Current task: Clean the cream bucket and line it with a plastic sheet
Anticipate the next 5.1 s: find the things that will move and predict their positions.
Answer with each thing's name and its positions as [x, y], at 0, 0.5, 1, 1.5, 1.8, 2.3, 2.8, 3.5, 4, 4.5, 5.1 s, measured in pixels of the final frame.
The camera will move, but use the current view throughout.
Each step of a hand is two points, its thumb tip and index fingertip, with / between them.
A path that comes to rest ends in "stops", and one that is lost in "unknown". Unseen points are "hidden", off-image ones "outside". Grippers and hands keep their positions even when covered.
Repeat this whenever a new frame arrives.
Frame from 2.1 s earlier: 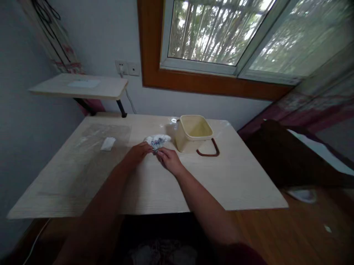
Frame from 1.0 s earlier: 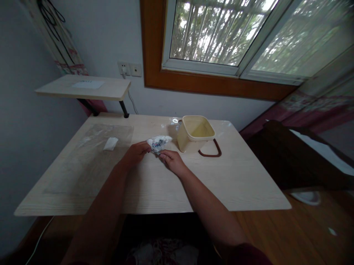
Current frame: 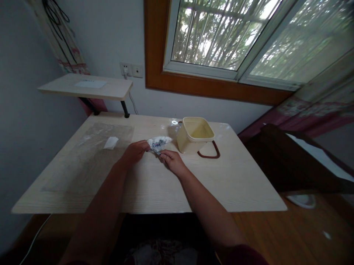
small plastic bag of trash: [159, 144] [159, 144] [159, 144] [159, 145] [158, 144] [160, 143] [160, 144] [166, 149] [157, 153] [161, 157] [239, 152]
left hand: [148, 148]/[148, 152] [149, 146]/[149, 150] [148, 144]/[149, 148] [147, 143]/[147, 148] [138, 138]/[142, 142] [156, 150]/[157, 149] [154, 151]/[153, 155] [146, 141]/[146, 147] [138, 136]/[140, 140] [142, 136]/[142, 139] [145, 139]/[146, 142]
right hand: [160, 155]/[159, 160] [163, 153]/[160, 156] [163, 152]/[161, 155] [163, 152]/[162, 156] [164, 152]/[163, 155] [163, 151]/[161, 154] [158, 156]/[155, 157] [161, 156]/[160, 154] [161, 155]/[160, 154] [165, 154]/[163, 154] [257, 143]/[249, 142]

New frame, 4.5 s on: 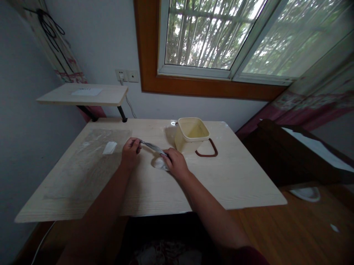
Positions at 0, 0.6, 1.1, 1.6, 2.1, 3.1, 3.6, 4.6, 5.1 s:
small plastic bag of trash: [158, 158] [232, 149] [208, 144] [210, 143] [214, 142] [217, 145] stops
folded white wipe: [110, 148] [110, 148] [110, 148] [110, 148] [110, 148] [110, 147] [116, 146] [168, 155] [177, 155]
left hand: [139, 140]/[140, 142] [143, 142]/[144, 145] [145, 143]/[146, 146] [145, 144]/[146, 146] [146, 145]/[145, 146] [110, 150]/[103, 153] [116, 149]/[110, 143] [158, 157]/[157, 158] [158, 145]/[159, 146]
right hand: [162, 156]/[161, 155] [249, 140]/[243, 139] [213, 135]/[223, 128] [210, 149]/[210, 142] [218, 150]/[218, 148] [192, 166]/[190, 165] [190, 168]/[187, 166] [172, 156]/[173, 161] [181, 153]/[184, 160]

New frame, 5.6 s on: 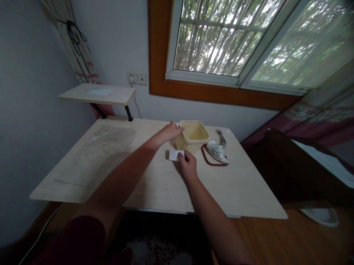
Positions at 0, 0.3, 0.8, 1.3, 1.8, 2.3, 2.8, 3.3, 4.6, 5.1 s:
cream bucket: [192, 137] [187, 135] [158, 125] [155, 133] [155, 133] [154, 134] [161, 132] [162, 132] [164, 135] [167, 135]
folded white wipe: [176, 155] [176, 155] [175, 152] [172, 147] [159, 141] [154, 145] [161, 144] [156, 143] [168, 140] [163, 143]
left hand: [184, 128]/[179, 131] [176, 128]/[175, 135] [149, 124]/[148, 128] [147, 138]/[144, 140] [144, 138]/[142, 139] [141, 136]/[140, 138] [152, 141]/[148, 142] [152, 141]/[149, 141] [155, 141]/[151, 144] [157, 144]/[152, 146]
right hand: [180, 153]/[182, 161] [179, 154]/[182, 161] [179, 153]/[182, 161] [177, 153]/[174, 149] [162, 148]/[156, 141] [159, 152]/[155, 146] [166, 148]/[161, 143] [154, 154]/[157, 143] [161, 151]/[165, 143] [160, 154]/[159, 143]

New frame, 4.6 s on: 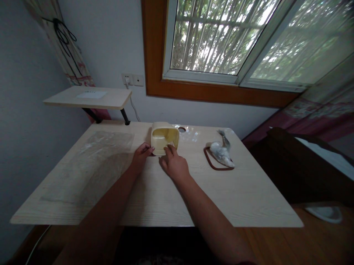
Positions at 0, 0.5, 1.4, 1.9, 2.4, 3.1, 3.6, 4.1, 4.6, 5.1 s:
folded white wipe: [169, 145] [164, 148] [162, 150] [165, 149] [166, 148] [166, 148] [160, 151] [159, 151] [167, 148] [170, 149]

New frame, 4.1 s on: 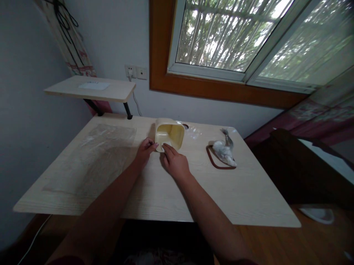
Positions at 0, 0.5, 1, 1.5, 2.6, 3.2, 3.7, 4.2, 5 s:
folded white wipe: [163, 146] [171, 144] [173, 145] [170, 147] [171, 146] [167, 147] [160, 150] [165, 148] [167, 148]

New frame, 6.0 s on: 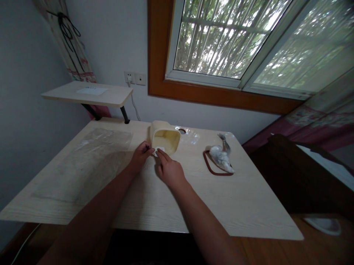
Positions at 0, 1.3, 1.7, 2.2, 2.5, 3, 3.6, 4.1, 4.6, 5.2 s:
right hand: [160, 166]/[157, 151] [157, 165]/[156, 149] [161, 162]/[162, 149] [161, 162]/[162, 150] [159, 163]/[159, 150] [163, 161]/[165, 149] [160, 162]/[161, 150] [155, 164]/[156, 150] [160, 161]/[162, 148] [160, 161]/[163, 148]

